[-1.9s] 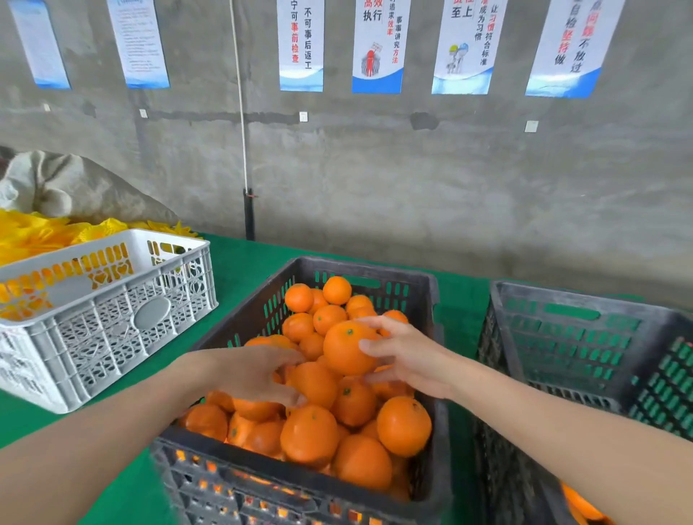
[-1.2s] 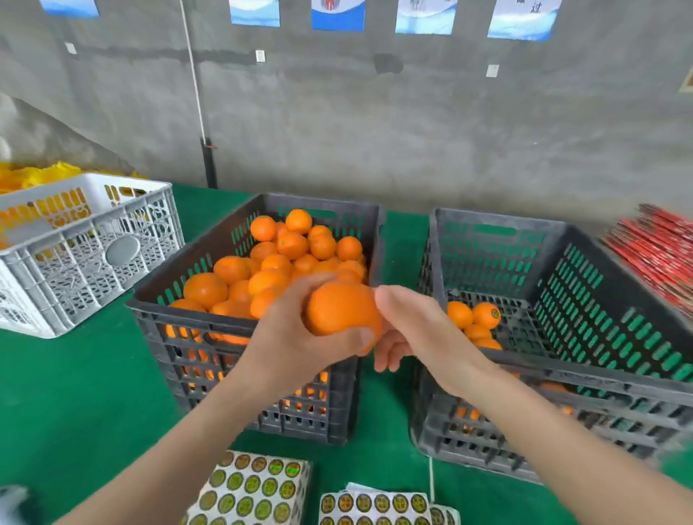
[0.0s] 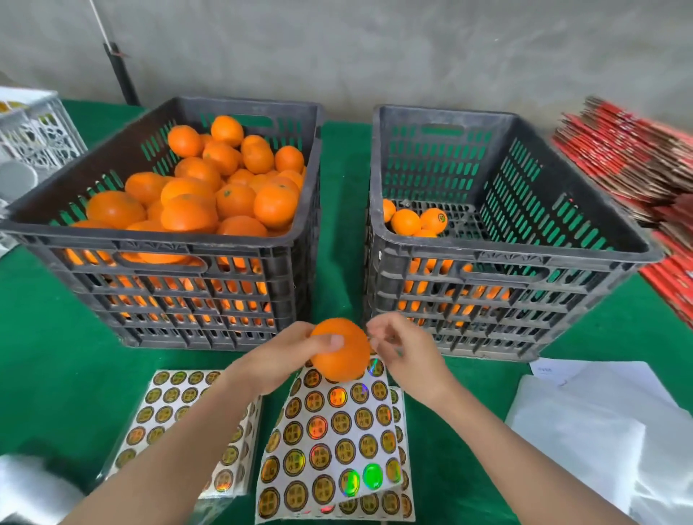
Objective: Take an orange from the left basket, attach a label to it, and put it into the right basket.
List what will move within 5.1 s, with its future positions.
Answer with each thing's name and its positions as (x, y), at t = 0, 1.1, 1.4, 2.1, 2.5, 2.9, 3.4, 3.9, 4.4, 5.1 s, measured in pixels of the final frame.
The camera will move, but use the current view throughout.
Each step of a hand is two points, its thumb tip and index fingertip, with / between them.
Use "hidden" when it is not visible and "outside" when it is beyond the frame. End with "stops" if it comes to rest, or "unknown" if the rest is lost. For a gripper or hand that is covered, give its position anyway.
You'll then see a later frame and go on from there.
orange: (340, 349) (330, 370) (339, 359) (351, 342) (402, 258) (440, 230) hidden hidden hidden hidden
orange: (276, 203) (276, 203) (276, 203) (276, 203) (276, 203) (276, 203) (276, 203) (277, 194) (325, 313) (314, 365)
sheet of round holographic stickers: (330, 442) (318, 460) (331, 441) (331, 441) (331, 441) (331, 441) (331, 441) (331, 441) (326, 459) (342, 447)
round holographic label: hidden (363, 382) (378, 364) (361, 356) (415, 274) (430, 230) hidden hidden hidden hidden
left hand: (355, 352)/(347, 352) (344, 370)/(345, 362) (348, 401)/(354, 333) (351, 325)/(367, 315) (367, 214)/(405, 226) (400, 215)/(412, 214) (387, 210)/(404, 198) (287, 207)/(262, 181) (358, 356)/(339, 289) (340, 374)/(328, 365)
right hand: (374, 341)/(365, 334) (370, 382)/(367, 389) (380, 364)/(380, 365) (356, 349)/(371, 306) (377, 295)/(408, 212) (440, 250)/(426, 226) (413, 204)/(407, 181) (339, 215)/(327, 205) (337, 408)/(334, 385) (350, 375)/(351, 371)

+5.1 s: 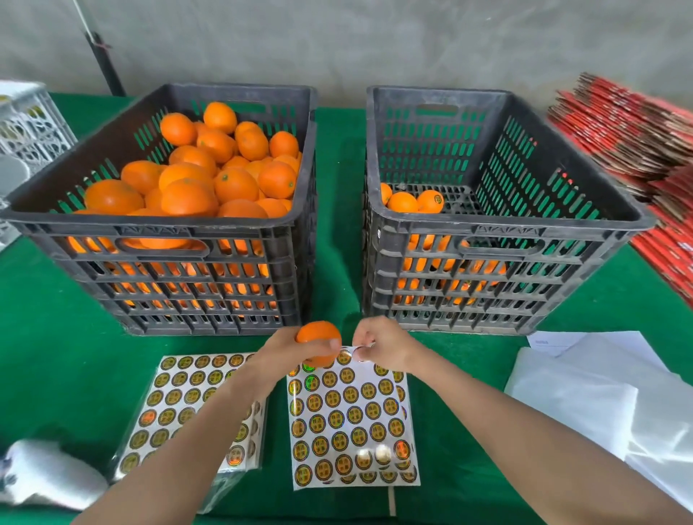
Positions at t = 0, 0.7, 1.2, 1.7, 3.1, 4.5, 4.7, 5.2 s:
orange: (318, 342) (342, 338) (327, 319) (335, 334) (352, 324) hidden hidden hidden
orange: (188, 200) (188, 200) (188, 200) (188, 200) (188, 200) (188, 200) (206, 195) (250, 184)
sheet of round holographic stickers: (349, 417) (346, 411) (335, 408) (334, 419) (361, 394) stops
left hand: (344, 349)/(332, 343) (359, 338)/(350, 334) (341, 302)/(345, 313) (350, 332)/(354, 334) (348, 300)/(369, 297) (339, 178)/(353, 167) (262, 202)/(244, 193) (266, 194)/(246, 164)
right hand: (353, 353)/(354, 349) (357, 336)/(363, 343) (345, 343)/(348, 338) (351, 360)/(357, 368) (354, 324)/(383, 273) (430, 132)/(424, 124) (391, 169)/(384, 168) (358, 192)/(348, 193)

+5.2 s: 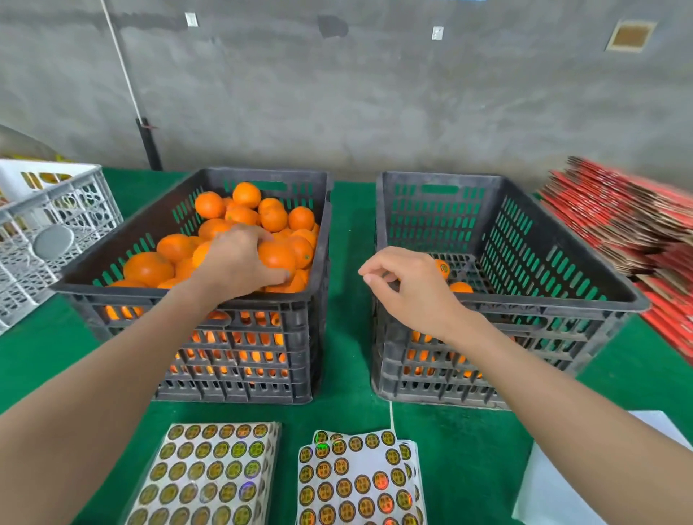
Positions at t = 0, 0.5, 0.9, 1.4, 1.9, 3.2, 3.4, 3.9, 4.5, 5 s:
orange: (273, 261) (345, 413) (312, 420) (345, 415) (342, 419) (353, 401) (354, 402) (422, 330) (431, 285) (403, 282)
sheet of round holographic stickers: (355, 484) (359, 513) (362, 491) (370, 500) (356, 514) (374, 506) stops
round holographic label: hidden hidden hidden hidden hidden (361, 408) (362, 410) (429, 357) hidden hidden
left hand: (286, 270)/(270, 242) (361, 431)/(345, 391) (313, 406)/(296, 415) (342, 401)/(343, 404) (335, 397)/(352, 411) (338, 379)/(360, 386) (339, 379)/(359, 384) (391, 302)/(418, 289) (405, 265)/(417, 270) (384, 259)/(397, 250)
right hand: (370, 272)/(361, 273) (371, 438)/(374, 408) (380, 425)/(387, 430) (371, 426)/(375, 417) (366, 463)/(369, 456) (359, 404)/(364, 410) (354, 409)/(366, 402) (377, 360)/(420, 289) (435, 294)/(415, 275) (395, 230)/(393, 212)

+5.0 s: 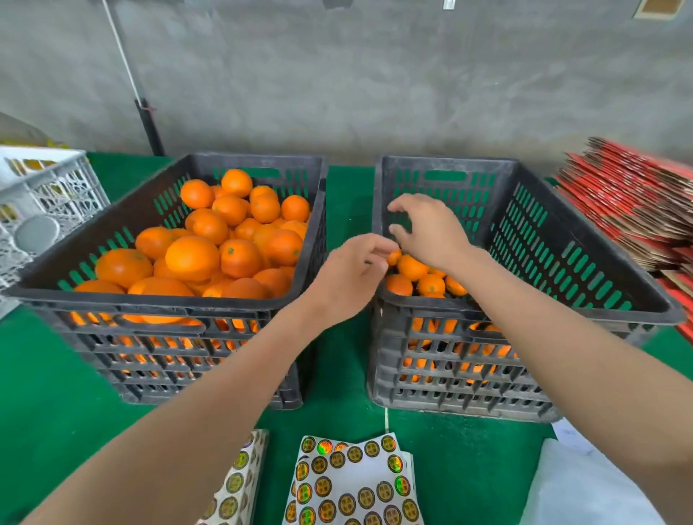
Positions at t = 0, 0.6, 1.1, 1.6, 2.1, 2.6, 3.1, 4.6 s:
orange: (240, 259) (242, 236) (313, 404) (317, 456) (318, 442) (315, 460) (325, 446) (493, 288)
sheet of round holographic stickers: (355, 485) (355, 485) outside (366, 505) (349, 513) outside (352, 509) (352, 509)
round holographic label: hidden hidden hidden hidden hidden (354, 478) (343, 456) hidden
left hand: (376, 259)/(391, 248) (252, 255)/(247, 216) (336, 441)/(321, 372) (325, 455)/(320, 435) (320, 432)/(327, 426) (330, 473)/(316, 432) (329, 429)/(340, 423) (409, 278)/(411, 289)
right hand: (391, 225)/(389, 204) (341, 304)/(329, 293) (357, 461)/(368, 440) (366, 423)/(366, 412) (335, 468)/(340, 454) (355, 476)/(354, 489) (342, 450)/(346, 461) (493, 297)/(481, 290)

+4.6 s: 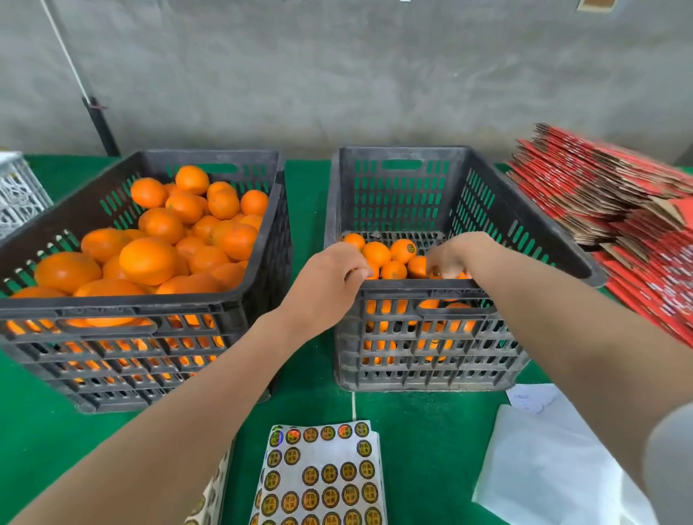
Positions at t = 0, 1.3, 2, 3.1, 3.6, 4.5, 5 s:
orange: hidden (199, 258) (255, 433) (285, 425) (279, 453) (296, 424) (304, 414)
sheet of round holographic stickers: (322, 480) (322, 480) (317, 490) (305, 498) (310, 494) stops
round holographic label: hidden hidden hidden (312, 459) (336, 438) (305, 432) (317, 423)
left hand: (358, 263)/(362, 273) (214, 283)/(186, 222) (268, 436)/(265, 421) (279, 414)/(298, 413) (299, 475)/(285, 431) (293, 439)/(311, 401) (294, 380)/(323, 379)
right hand: (447, 277)/(437, 272) (291, 278)/(287, 275) (330, 415)/(332, 412) (312, 456)/(314, 458) (338, 436)/(335, 444) (302, 420)/(306, 429) (283, 456)/(278, 383)

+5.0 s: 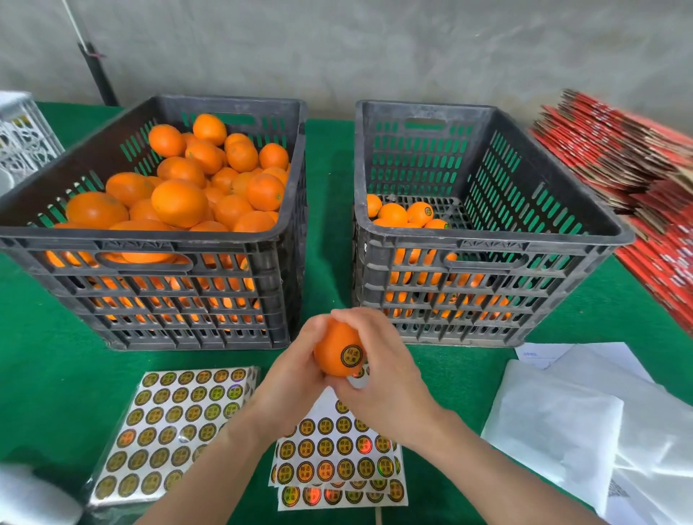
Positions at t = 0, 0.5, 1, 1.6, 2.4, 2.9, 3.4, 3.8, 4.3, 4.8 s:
orange: (339, 347) (428, 220) hidden hidden hidden hidden hidden hidden hidden hidden
orange: (179, 202) (179, 202) (179, 202) (180, 197) (294, 368) (297, 371) (304, 367) (310, 370) (311, 371) (325, 369)
sheet of round holographic stickers: (336, 435) (336, 435) (336, 435) (336, 435) (338, 421) (348, 402) (339, 404) (344, 409) (339, 431) (339, 431)
round holographic label: hidden hidden hidden hidden hidden hidden hidden (341, 404) (354, 379) (338, 375)
left hand: (330, 316)/(353, 321) (380, 211)/(379, 225) (373, 217)/(377, 222) (199, 220)/(172, 174) (319, 363)/(298, 363) (315, 375)/(307, 357) (323, 366)/(320, 353) (325, 369)/(327, 357) (338, 392)/(316, 351) (325, 349)/(338, 350)
right hand: (319, 383)/(319, 315) (431, 249)/(413, 226) (399, 219)/(392, 202) (346, 200)/(349, 203) (359, 364)/(365, 358) (361, 349)/(364, 336) (336, 402)/(338, 386) (340, 401)/(342, 400) (356, 375)/(356, 381) (335, 364)/(340, 370)

